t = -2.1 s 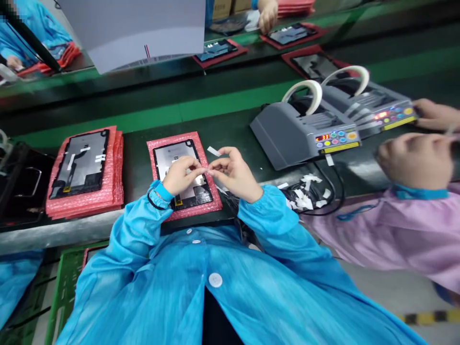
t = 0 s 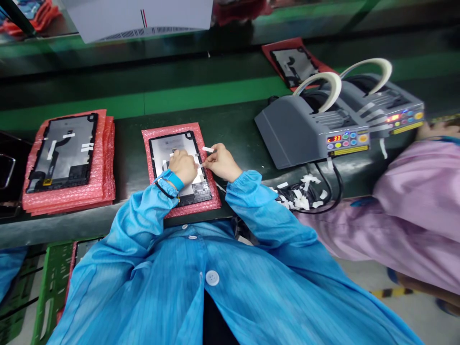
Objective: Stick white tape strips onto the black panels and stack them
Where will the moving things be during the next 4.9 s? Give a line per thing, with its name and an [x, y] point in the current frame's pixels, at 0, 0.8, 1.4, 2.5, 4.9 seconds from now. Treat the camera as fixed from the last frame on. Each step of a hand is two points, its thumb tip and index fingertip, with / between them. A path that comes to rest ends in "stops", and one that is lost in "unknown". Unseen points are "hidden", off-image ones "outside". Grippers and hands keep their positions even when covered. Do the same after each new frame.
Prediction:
white tape strip: [200, 166] [79, 154] stops
white tape strip: [208, 149] [201, 160] [200, 158] [198, 159] [80, 149]
left hand: [196, 164]/[192, 167] [194, 157]/[191, 162] [191, 156]/[191, 162] [192, 160]/[191, 161] unknown
right hand: [204, 165]/[209, 152] [200, 167]/[204, 163] stops

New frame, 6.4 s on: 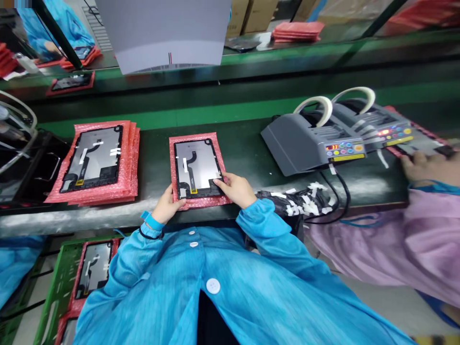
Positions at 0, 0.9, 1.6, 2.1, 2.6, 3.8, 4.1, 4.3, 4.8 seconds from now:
white tape strip: [332, 169] [284, 161] [197, 154] [195, 155] [195, 155] [195, 155] [195, 155] [195, 155] hidden
white tape strip: hidden hidden hidden hidden hidden [240, 168] [226, 164] [224, 164] [218, 165]
white tape strip: hidden hidden hidden hidden [340, 165] [259, 149] [244, 145] [235, 147] [229, 150]
left hand: [190, 199]/[182, 181] [192, 164]/[196, 163] [192, 166]/[197, 158] [191, 165]/[194, 156] [197, 159]/[198, 156] [240, 166]/[234, 169] [221, 163]/[216, 168] [219, 163]/[214, 168] [213, 164]/[211, 168]
right hand: [215, 180]/[218, 178] [290, 163]/[286, 169] [199, 153]/[198, 156] [210, 153]/[215, 153] [355, 162]/[340, 175] [246, 165]/[259, 158] [232, 160]/[243, 154] [226, 163]/[237, 156] [222, 164]/[230, 155]

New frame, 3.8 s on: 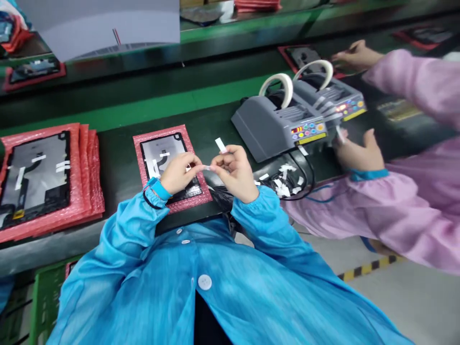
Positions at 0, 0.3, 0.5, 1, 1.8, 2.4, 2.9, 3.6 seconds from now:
white tape strip: [206, 168] [192, 164] [190, 164] stops
white tape strip: [221, 145] [208, 142] [200, 144] [197, 145] [194, 146] [188, 157] stops
left hand: [206, 164]/[201, 168] [187, 163]/[183, 169] [185, 164]/[182, 169] [184, 162]/[183, 167] [183, 164]/[178, 163] [181, 156]/[179, 161] [182, 158]/[180, 163] [183, 160]/[179, 163]
right hand: [209, 166]/[222, 154] [196, 161]/[208, 151] [190, 163]/[202, 153] [192, 161]/[198, 151] [193, 163]/[198, 150] [194, 159]/[192, 158] stops

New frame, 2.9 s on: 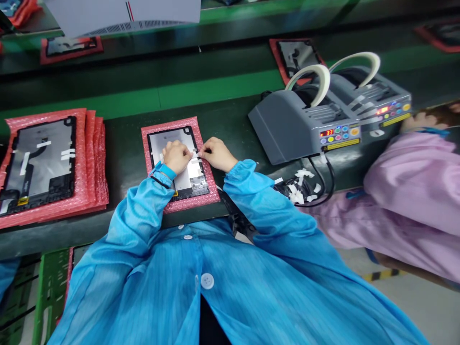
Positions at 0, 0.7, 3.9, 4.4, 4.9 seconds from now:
black panel on red bubble wrap: [297, 58] [297, 58] hidden [173, 179] [168, 180]
white tape strip: [196, 154] [198, 155] [72, 154] stops
left hand: [191, 154]/[188, 159] [191, 156]/[188, 159] [167, 158]/[168, 152] [163, 184]/[152, 169] [155, 196]/[152, 179]

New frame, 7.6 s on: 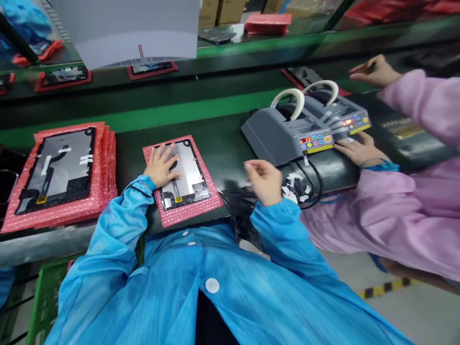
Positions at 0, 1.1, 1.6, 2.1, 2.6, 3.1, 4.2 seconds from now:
white tape strip: hidden [354, 154] [367, 151] [233, 144] [214, 147] [207, 150] [201, 163]
white tape strip: hidden [315, 156] [318, 158] [215, 168] [205, 168] [200, 169] [198, 170]
left hand: [179, 173]/[178, 158] [198, 164]/[197, 157] [213, 168]/[211, 164] [213, 167]/[207, 173] [198, 166]/[196, 170] [193, 167]/[192, 171] [193, 162]/[193, 165]
right hand: [246, 167]/[245, 167] [335, 156]/[333, 163] [314, 158]/[341, 158] [220, 169]/[230, 154] [207, 166]/[216, 153] [204, 167]/[208, 155] [205, 167]/[203, 167]

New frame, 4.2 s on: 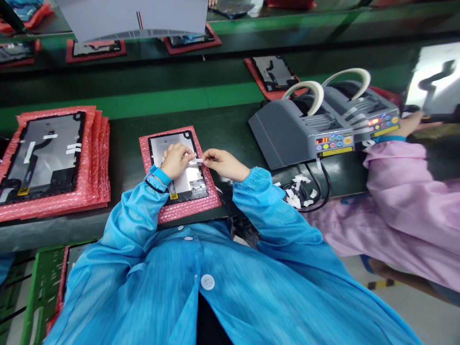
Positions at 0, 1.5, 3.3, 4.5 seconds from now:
black panel on red bubble wrap: [273, 74] [273, 74] [186, 106] [178, 172]
white tape strip: [199, 160] [197, 160] [190, 163] hidden
right hand: [203, 164]/[202, 163] [200, 158]/[199, 162] [198, 110]/[203, 109] [330, 160]/[319, 172]

